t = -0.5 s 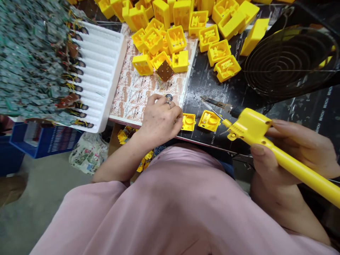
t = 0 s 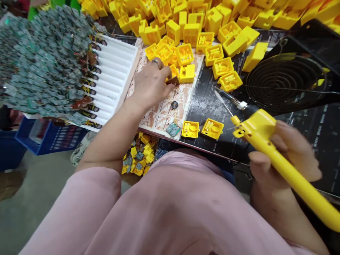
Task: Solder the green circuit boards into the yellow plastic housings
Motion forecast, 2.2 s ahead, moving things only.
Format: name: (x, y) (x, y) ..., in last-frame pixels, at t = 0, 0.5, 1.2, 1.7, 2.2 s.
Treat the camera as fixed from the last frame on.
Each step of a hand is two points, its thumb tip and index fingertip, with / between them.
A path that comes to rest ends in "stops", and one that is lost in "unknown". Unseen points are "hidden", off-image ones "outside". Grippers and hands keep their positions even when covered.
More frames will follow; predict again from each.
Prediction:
yellow soldering gun: (271, 149) (237, 124) (240, 131) (250, 143) (290, 157)
brown-backed circuit board: (173, 82) (169, 82) (171, 123) (166, 122) hidden
shallow yellow housing with round recess: (212, 129) (212, 130) (198, 128) stops
shallow yellow housing with round recess: (190, 130) (190, 130) (181, 127) (183, 128) hidden
deep yellow plastic housing: (172, 73) (178, 92) stops
left hand: (172, 81)/(166, 77) (170, 87)/(168, 84) (174, 128)/(175, 116) (181, 122)/(181, 122) (186, 120)/(186, 122)
right hand: (241, 148)/(279, 127) (214, 141)/(218, 126) (214, 139)/(219, 129) (222, 145)/(227, 141) (300, 161)/(296, 132)

